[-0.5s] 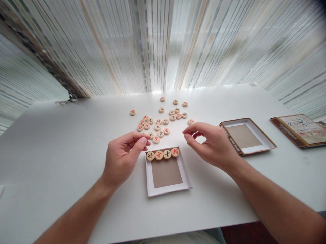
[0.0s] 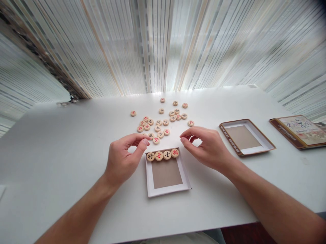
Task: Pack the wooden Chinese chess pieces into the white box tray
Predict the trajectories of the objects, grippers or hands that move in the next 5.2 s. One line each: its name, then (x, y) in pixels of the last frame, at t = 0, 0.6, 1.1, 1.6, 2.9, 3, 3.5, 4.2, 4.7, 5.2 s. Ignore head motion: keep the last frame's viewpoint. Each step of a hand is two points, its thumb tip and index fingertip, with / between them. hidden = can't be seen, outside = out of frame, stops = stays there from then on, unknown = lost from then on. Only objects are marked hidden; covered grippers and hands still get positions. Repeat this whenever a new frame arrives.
wooden chess piece with black elephant character: (177, 112) (177, 112) (177, 112) (177, 112) (165, 153) (162, 154) (163, 155) (163, 155) (163, 151) (167, 154)
left hand: (146, 140)/(150, 141) (144, 137)/(147, 138) (144, 137)/(147, 138) (138, 132)/(141, 134) (163, 156)/(162, 147) (166, 160)/(165, 151) (164, 155)/(164, 152) (166, 157)/(167, 153) (167, 156)/(166, 146) (167, 159)/(170, 149)
right hand: (184, 139)/(182, 143) (180, 140)/(178, 143) (176, 138)/(174, 141) (179, 112)/(177, 115) (160, 159)/(167, 151) (162, 162)/(166, 153) (161, 160)/(162, 152) (161, 158)/(161, 153) (164, 153)/(162, 146) (160, 164)/(161, 153)

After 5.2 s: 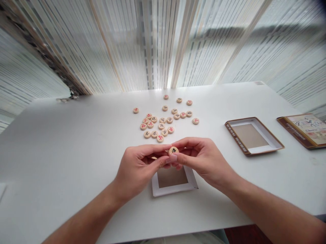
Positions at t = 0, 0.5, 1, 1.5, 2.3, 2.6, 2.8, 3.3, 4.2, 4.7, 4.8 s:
wooden chess piece with black elephant character: (174, 152) (173, 156) (174, 153) (177, 157) (175, 159) (175, 158) (173, 156) (173, 152) stops
left hand: (174, 158)/(177, 148) (175, 162)/(178, 151) (174, 160)/(178, 147) (177, 166)/(185, 155) (178, 168)/(187, 154) (179, 168)/(186, 152) (177, 167)/(181, 151) (172, 158)/(174, 149) (177, 159)/(174, 146) (173, 152)/(173, 153) (173, 155)/(174, 149)
right hand: (168, 163)/(168, 151) (172, 153)/(173, 159) (169, 164)/(169, 155) (168, 167)/(177, 161) (172, 169)/(179, 163) (173, 166)/(177, 162) (174, 161)/(172, 159) (173, 157)/(168, 152) (176, 149)/(168, 145) (174, 155)/(170, 154) (176, 153)/(172, 156)

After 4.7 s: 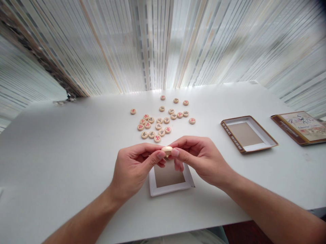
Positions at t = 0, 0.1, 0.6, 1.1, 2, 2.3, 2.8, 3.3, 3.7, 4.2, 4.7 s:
wooden chess piece with black elephant character: (167, 150) (168, 150) (168, 153) (170, 158) (173, 158) (171, 157) (168, 152) (169, 152) (170, 155) stops
left hand: (168, 151)/(169, 152) (168, 154)/(169, 149) (170, 160)/(172, 146) (171, 165)/(179, 152) (172, 165)/(180, 151) (171, 162)/(177, 150) (169, 155)/(169, 145) (170, 154)/(174, 150) (172, 156)/(178, 152) (174, 161)/(172, 150) (169, 163)/(173, 151)
right hand: (168, 154)/(166, 154) (170, 152)/(168, 155) (166, 159)/(170, 162) (164, 167)/(174, 163) (166, 167)/(177, 162) (165, 170)/(171, 162) (165, 168)/(166, 151) (168, 161)/(164, 149) (168, 161)/(162, 152) (172, 160)/(162, 151) (167, 165)/(162, 155)

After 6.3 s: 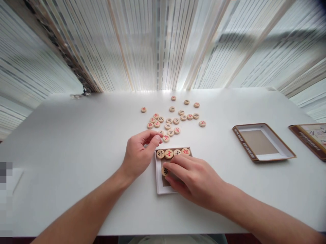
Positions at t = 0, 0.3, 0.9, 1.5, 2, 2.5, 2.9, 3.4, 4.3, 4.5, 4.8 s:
wooden chess piece with black elephant character: (166, 171) (163, 169) (161, 165) stops
wooden chess piece with black elephant character: (196, 116) (196, 116) (196, 116) (196, 116) (196, 116) (196, 116) (196, 116) (196, 116) (200, 120) (194, 125) (180, 134)
right hand: (169, 173)/(164, 171) (167, 170)/(165, 172) (166, 167)/(165, 173) (166, 166)/(168, 175) (196, 135)/(197, 144) (197, 139)/(188, 139) (196, 134)/(189, 135) (201, 114)/(199, 115) (196, 121)/(197, 116) (186, 127)/(189, 121) (178, 134)/(176, 130)

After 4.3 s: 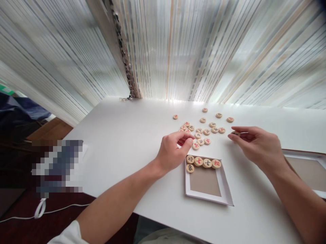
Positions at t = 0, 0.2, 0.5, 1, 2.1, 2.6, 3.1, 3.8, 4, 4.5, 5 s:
wooden chess piece with black elephant character: (235, 134) (229, 138) (216, 142) (211, 150) (210, 145) (211, 147) (212, 148) (210, 146) (210, 145) (215, 150) (211, 148)
left hand: (191, 139)/(197, 142) (191, 139)/(196, 141) (196, 142)/(200, 144) (205, 151)/(207, 148) (208, 151)/(211, 142) (207, 153)/(210, 143) (208, 152)/(210, 145) (210, 148)/(213, 141) (211, 151)/(210, 140) (208, 158)/(219, 149) (210, 156)/(212, 144)
right hand: (231, 134)/(232, 130) (220, 138)/(223, 133) (214, 143)/(210, 138) (210, 153)/(209, 148) (212, 150)/(204, 139) (211, 160)/(207, 143) (211, 160)/(210, 145) (212, 145)/(205, 140) (212, 151)/(204, 141) (209, 158)/(212, 154) (212, 151)/(203, 144)

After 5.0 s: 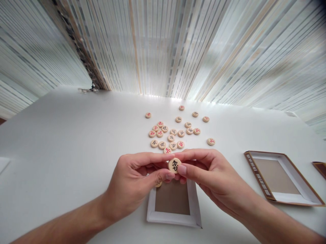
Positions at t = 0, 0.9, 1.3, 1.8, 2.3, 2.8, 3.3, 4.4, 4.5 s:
left hand: (175, 173)/(178, 157) (179, 179)/(190, 168) (171, 168)/(176, 159) (173, 170)/(175, 159) (175, 166)/(173, 153) (172, 163)/(174, 156) (173, 165)/(178, 157) (180, 179)/(186, 163) (180, 179)/(185, 161)
right hand: (174, 172)/(167, 158) (172, 176)/(177, 176) (172, 181)/(174, 162) (173, 175)/(174, 158) (175, 164)/(170, 148) (177, 157)/(174, 163) (176, 152)/(175, 173) (172, 174)/(181, 180) (171, 177)/(180, 179)

